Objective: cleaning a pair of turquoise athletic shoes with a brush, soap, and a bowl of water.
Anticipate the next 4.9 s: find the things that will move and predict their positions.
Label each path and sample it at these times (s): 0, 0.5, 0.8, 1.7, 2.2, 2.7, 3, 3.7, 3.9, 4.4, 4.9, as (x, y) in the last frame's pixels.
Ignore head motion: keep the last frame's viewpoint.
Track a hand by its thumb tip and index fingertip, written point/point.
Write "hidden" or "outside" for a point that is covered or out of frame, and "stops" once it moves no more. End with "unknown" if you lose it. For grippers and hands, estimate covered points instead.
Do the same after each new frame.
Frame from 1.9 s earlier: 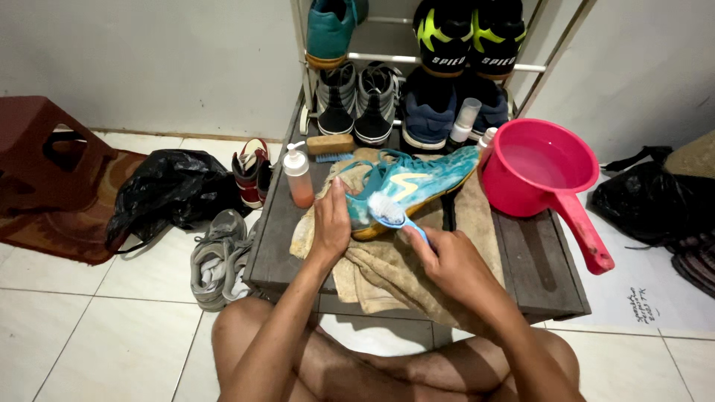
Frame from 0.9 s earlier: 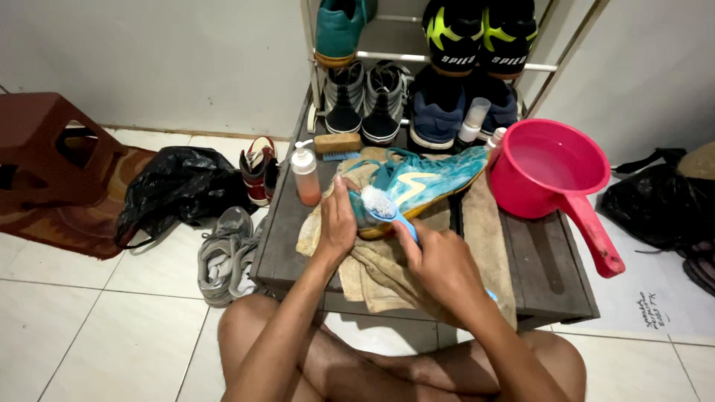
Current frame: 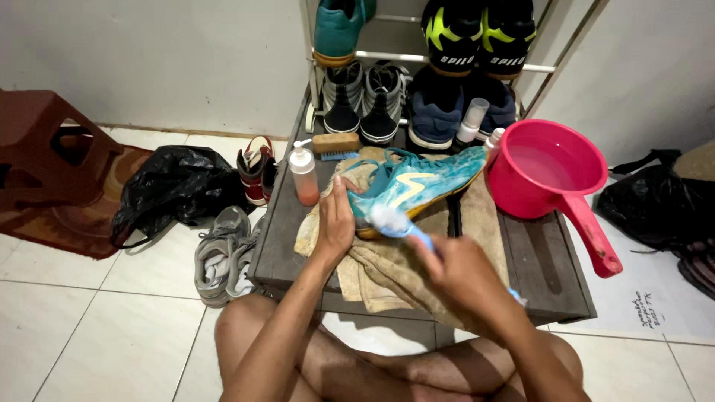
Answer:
turquoise athletic shoe: (414, 186) (416, 187) (417, 186) (415, 188) (414, 187) (397, 189) (391, 209) (379, 214) (376, 217) (382, 208) (382, 207)
blue scrub brush with white bristles: (417, 236) (428, 209) (429, 202) (434, 196) (434, 219) (457, 209) (476, 204) (491, 214) (482, 220) (458, 234) (452, 228)
left hand: (333, 178)/(359, 195) (344, 178)/(361, 197) (345, 178)/(363, 196) (343, 177)/(360, 196) (345, 178)/(361, 196) (330, 187)/(344, 198) (334, 196)/(338, 202) (378, 213)/(367, 201) (374, 209)/(362, 203) (386, 207)/(374, 206) (385, 210)/(377, 218)
right hand: (409, 245)/(415, 276) (425, 214)/(431, 240) (429, 208)/(438, 237) (434, 202)/(440, 231) (435, 221)/(449, 251) (464, 213)/(467, 250) (475, 210)/(473, 237) (494, 220)/(493, 250) (483, 227)/(485, 258) (459, 242)/(460, 262) (450, 231)/(450, 250)

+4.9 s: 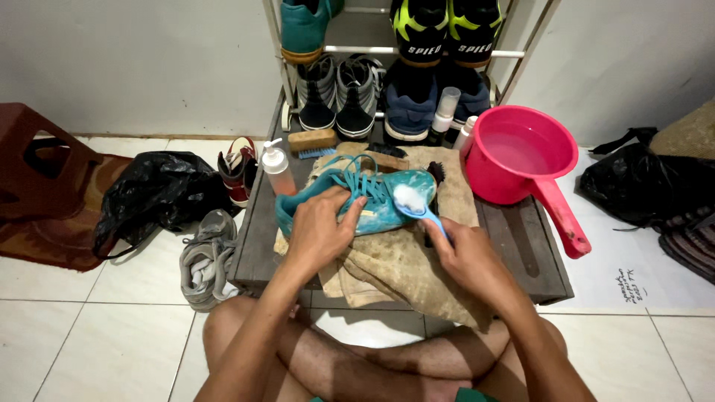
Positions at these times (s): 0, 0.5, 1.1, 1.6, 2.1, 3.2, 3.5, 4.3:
blue scrub brush with white bristles: (430, 218) (424, 204) (452, 196) (443, 208) (439, 215) (454, 201) (456, 199) (447, 217)
right hand: (428, 221)/(430, 240) (424, 207)/(428, 228) (450, 204)/(454, 223) (443, 214)/(444, 233) (442, 222)/(442, 241) (453, 207)/(454, 224) (456, 205)/(456, 222) (448, 226)/(447, 235)

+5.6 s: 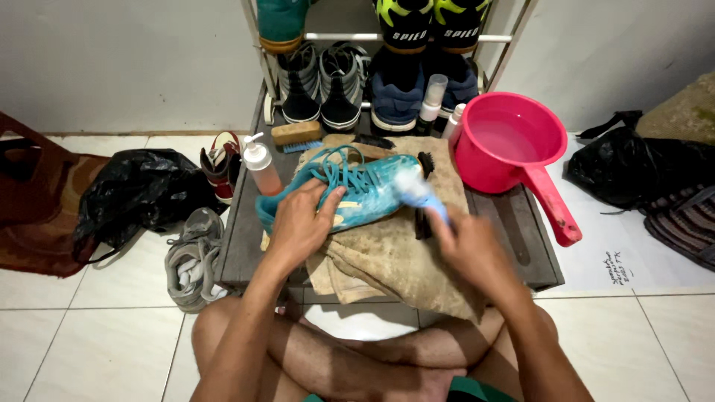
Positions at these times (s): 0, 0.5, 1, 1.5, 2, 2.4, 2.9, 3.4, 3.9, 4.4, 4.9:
turquoise athletic shoe: (342, 192) (342, 191) (343, 193) (372, 193) (373, 194) (372, 195) (373, 194) (372, 190) (374, 174) stops
blue scrub brush with white bristles: (432, 203) (421, 216) (419, 212) (423, 197) (417, 190) (402, 198) (415, 198) (414, 192) (417, 197) (411, 185) (376, 213)
left hand: (337, 190)/(335, 205) (339, 191)/(331, 210) (339, 194)/(337, 206) (356, 173)/(367, 188) (364, 162)/(368, 177) (366, 162)/(371, 176) (364, 163)/(372, 179) (320, 179)/(332, 195) (298, 163)/(328, 185) (296, 170)/(325, 188) (295, 169)/(323, 185)
right hand: (432, 215)/(436, 225) (423, 227)/(421, 240) (421, 219)/(426, 242) (423, 207)/(426, 229) (419, 197)/(421, 225) (407, 205)/(406, 230) (416, 205)/(420, 230) (412, 198)/(417, 226) (417, 202)/(422, 226) (411, 191)/(415, 211) (378, 217)/(386, 241)

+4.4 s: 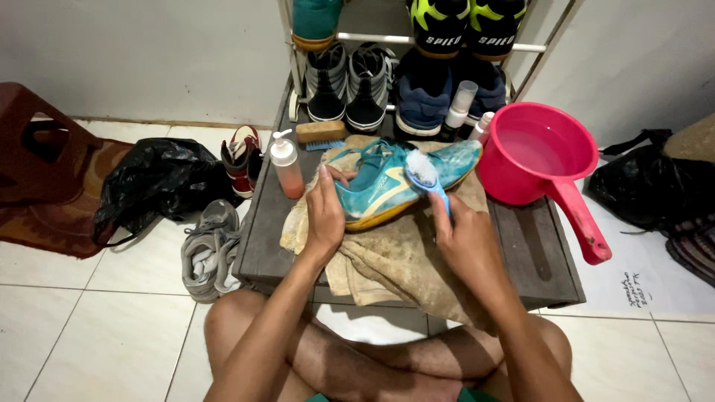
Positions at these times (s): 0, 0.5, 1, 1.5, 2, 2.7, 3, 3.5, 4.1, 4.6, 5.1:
blue scrub brush with white bristles: (437, 191) (400, 217) (393, 234) (385, 221) (382, 215) (413, 218) (419, 209) (402, 216) (414, 218) (423, 219) (415, 208)
right hand: (436, 197)/(438, 217) (402, 221)/(407, 246) (394, 241)/(403, 262) (383, 234)/(397, 243) (375, 226)/(388, 245) (408, 227)/(420, 244) (415, 218)/(424, 232) (400, 228)/(407, 243) (413, 226)/(422, 241) (423, 229)/(419, 243) (415, 218)/(416, 235)

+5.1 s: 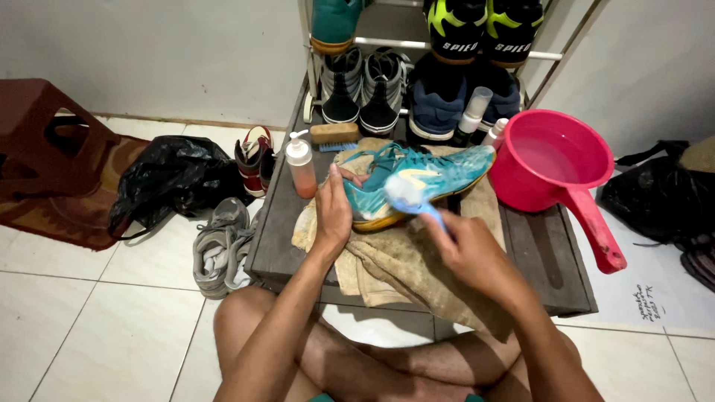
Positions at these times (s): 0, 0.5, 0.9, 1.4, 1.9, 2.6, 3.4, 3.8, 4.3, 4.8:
blue scrub brush with white bristles: (428, 210) (413, 206) (434, 198) (438, 208) (451, 198) (426, 223) (400, 238) (400, 218) (385, 206) (390, 238)
right hand: (428, 220)/(428, 237) (411, 212)/(409, 234) (434, 207)/(433, 222) (444, 218)/(437, 230) (453, 209)/(452, 228) (429, 228)/(430, 249) (400, 243)/(412, 268) (397, 229)/(412, 236) (379, 216)/(394, 230) (388, 244)/(410, 269)

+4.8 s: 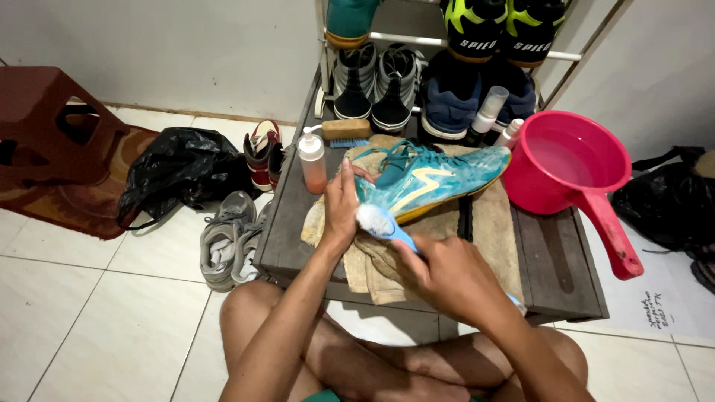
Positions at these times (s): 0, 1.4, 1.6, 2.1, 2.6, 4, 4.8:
blue scrub brush with white bristles: (400, 236) (446, 207) (443, 199) (454, 194) (439, 221) (459, 196) (457, 198)
right hand: (398, 242)/(419, 268) (448, 215)/(452, 238) (441, 210)/(438, 225) (452, 204)/(452, 218) (438, 230)/(441, 252) (457, 206)/(460, 224) (449, 211)/(449, 232)

